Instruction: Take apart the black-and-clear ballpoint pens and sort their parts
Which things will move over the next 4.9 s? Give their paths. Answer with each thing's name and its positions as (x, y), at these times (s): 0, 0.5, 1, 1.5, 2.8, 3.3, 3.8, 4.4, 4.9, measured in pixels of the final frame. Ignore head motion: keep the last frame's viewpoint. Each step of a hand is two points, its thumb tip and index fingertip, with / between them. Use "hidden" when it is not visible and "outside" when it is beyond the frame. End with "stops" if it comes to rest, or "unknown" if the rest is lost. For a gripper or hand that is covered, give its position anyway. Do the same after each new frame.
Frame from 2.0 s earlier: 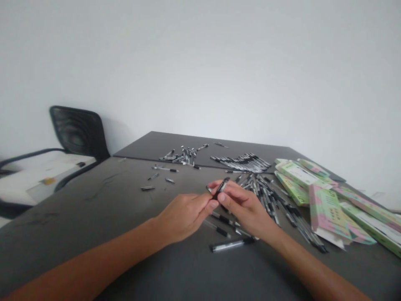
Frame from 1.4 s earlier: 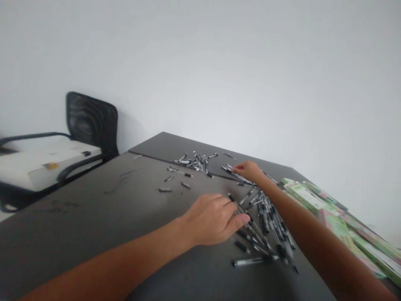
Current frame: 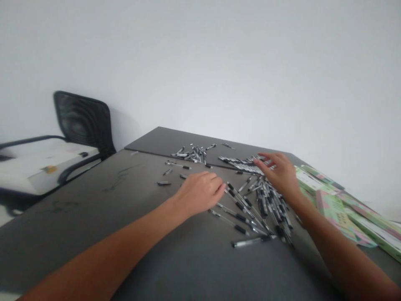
clear pen barrel with black grip: (179, 166) (179, 166) (179, 166) (179, 166) (183, 165) (191, 158) (217, 168) (247, 198) (253, 210)
thin black ink refill: hidden hidden hidden hidden (234, 220) (240, 221) (241, 219) (284, 163) (303, 173)
left hand: (223, 185)/(215, 191) (186, 158)/(179, 165) (164, 167)/(164, 166) (174, 165)/(176, 164) (177, 164)/(175, 164) (188, 159)/(186, 159) (212, 169)/(209, 168) (240, 210)/(241, 206) (244, 221)/(246, 217)
right hand: (255, 160)/(257, 155) (310, 171)/(312, 170) (297, 170)/(300, 170) (273, 180)/(271, 178) (257, 228)/(254, 228) (265, 229)/(262, 232) (271, 227)/(267, 230) (269, 179)/(269, 187) (274, 193)/(275, 200)

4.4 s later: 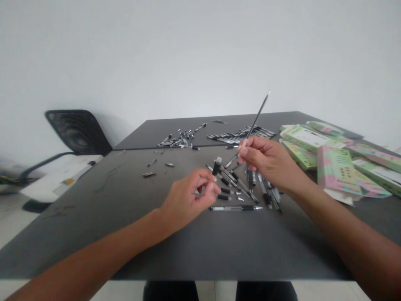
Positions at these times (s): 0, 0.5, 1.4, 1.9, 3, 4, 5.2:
clear pen barrel with black grip: (214, 174) (221, 183) (223, 182) (220, 180) hidden (191, 169) (212, 179)
thin black ink refill: (253, 125) (266, 131) (260, 128) (238, 134) hidden hidden hidden
small silver pen tip cone: (241, 199) (241, 199) (241, 199) (241, 199) (241, 199) (237, 199) (237, 164)
left hand: (212, 187)/(212, 182) (216, 197)/(218, 193) (216, 197)/(218, 193) (219, 196)/(218, 194) (181, 155)/(180, 160) (192, 159)/(187, 169) (205, 181)/(201, 193)
right hand: (236, 148)/(241, 157) (229, 163)/(237, 170) (228, 168)/(226, 169) (226, 172)/(218, 168) (243, 185)/(241, 180) (239, 200)/(238, 200) (238, 168)/(231, 160)

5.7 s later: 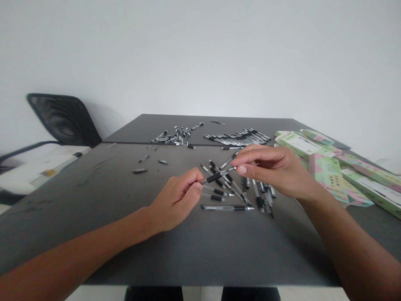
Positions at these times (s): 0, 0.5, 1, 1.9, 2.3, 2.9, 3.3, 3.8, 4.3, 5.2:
clear pen barrel with black grip: (209, 180) (211, 179) (217, 180) (215, 179) (218, 184) (220, 187) (217, 187) (217, 186) (218, 188) (216, 185)
small silver pen tip cone: (235, 168) (228, 168) (228, 169) (220, 157) (224, 162) (227, 166) (220, 169) (221, 167) (220, 168) (220, 164)
left hand: (201, 183)/(196, 194) (203, 184)/(201, 192) (212, 188)/(212, 190) (216, 188)/(216, 196) (219, 192)/(218, 202) (221, 195)/(220, 205) (219, 196)/(218, 205) (220, 195)/(219, 203) (221, 197)/(220, 207) (219, 194)/(217, 202)
right hand: (236, 170)/(230, 165) (231, 172)/(225, 162) (222, 174)/(227, 170) (237, 156)/(210, 154) (229, 166)/(214, 155) (231, 167)/(215, 160) (219, 170)/(215, 165) (217, 171)/(212, 167) (222, 169)/(210, 166) (220, 168)/(213, 165)

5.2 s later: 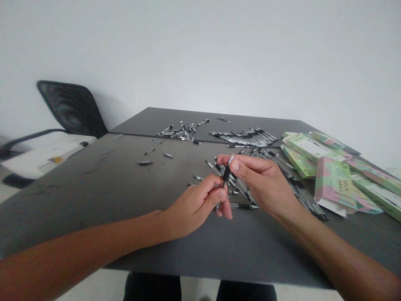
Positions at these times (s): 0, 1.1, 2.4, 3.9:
clear pen barrel with black grip: (224, 181) (219, 172) hidden (207, 174)
small silver pen tip cone: (231, 159) (227, 150) hidden (218, 158)
left hand: (227, 190)/(224, 198) (222, 180)/(221, 188) unknown
right hand: (230, 164)/(223, 160) (237, 151)/(233, 138) (273, 201)/(265, 198) (274, 214)/(267, 203)

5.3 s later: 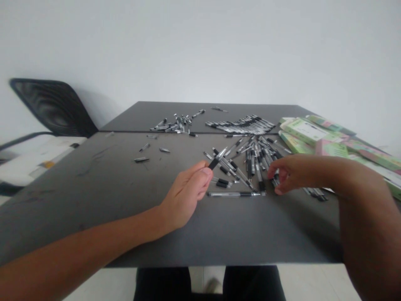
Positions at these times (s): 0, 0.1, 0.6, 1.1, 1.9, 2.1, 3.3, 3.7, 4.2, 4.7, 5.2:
clear pen barrel with black grip: (211, 166) (211, 167) (212, 169) (213, 168) (220, 176) (219, 174) (214, 168) (214, 169) (215, 170) (213, 168) (267, 111)
clear pen cap with black clip: hidden hidden (273, 179) (271, 176) (237, 144) (239, 145) (227, 152) (225, 154) (223, 155) (219, 151) (282, 80)
left hand: (211, 170)/(202, 186) (211, 170)/(202, 187) (211, 170)/(202, 189) (210, 169)/(201, 189) (220, 176)/(209, 197) (218, 175)/(210, 196) (216, 171)/(211, 190) (215, 174)/(212, 190) (214, 176)/(212, 194) (212, 171)/(217, 189) (216, 172)/(230, 186)
right hand: (281, 190)/(268, 181) (282, 191)/(268, 182) (279, 192)/(268, 181) (275, 185)/(266, 183) (242, 138)/(232, 133) (243, 141)/(234, 132) (230, 157)/(216, 139) (227, 161)/(214, 142) (225, 159)/(211, 144) (215, 175)/(209, 177) (264, 104)/(256, 114)

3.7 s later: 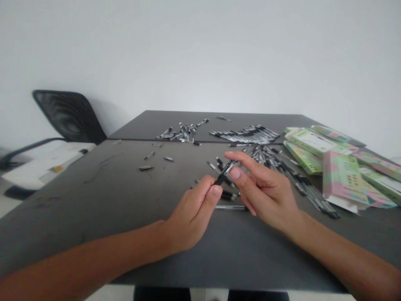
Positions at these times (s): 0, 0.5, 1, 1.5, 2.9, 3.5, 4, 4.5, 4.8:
clear pen barrel with black grip: (218, 182) (219, 183) (217, 181) (271, 126) (219, 135) hidden hidden hidden hidden
clear pen cap with black clip: (229, 167) (227, 168) (223, 164) (285, 97) (212, 133) hidden hidden hidden hidden
left hand: (219, 187)/(215, 203) (217, 189)/(215, 207) (216, 184)/(221, 202) (220, 185)/(234, 199) (233, 198)/(232, 206) (206, 165)/(204, 182) (156, 141)/(155, 144) (155, 151)/(153, 150) (158, 150)/(157, 145)
right hand: (231, 175)/(218, 155) (229, 173)/(215, 157) (218, 189)/(213, 190) (268, 118)/(260, 127) (218, 137)/(221, 134) (229, 155)/(232, 161) (231, 183)/(240, 190) (232, 175)/(245, 184) (234, 163)/(232, 162)

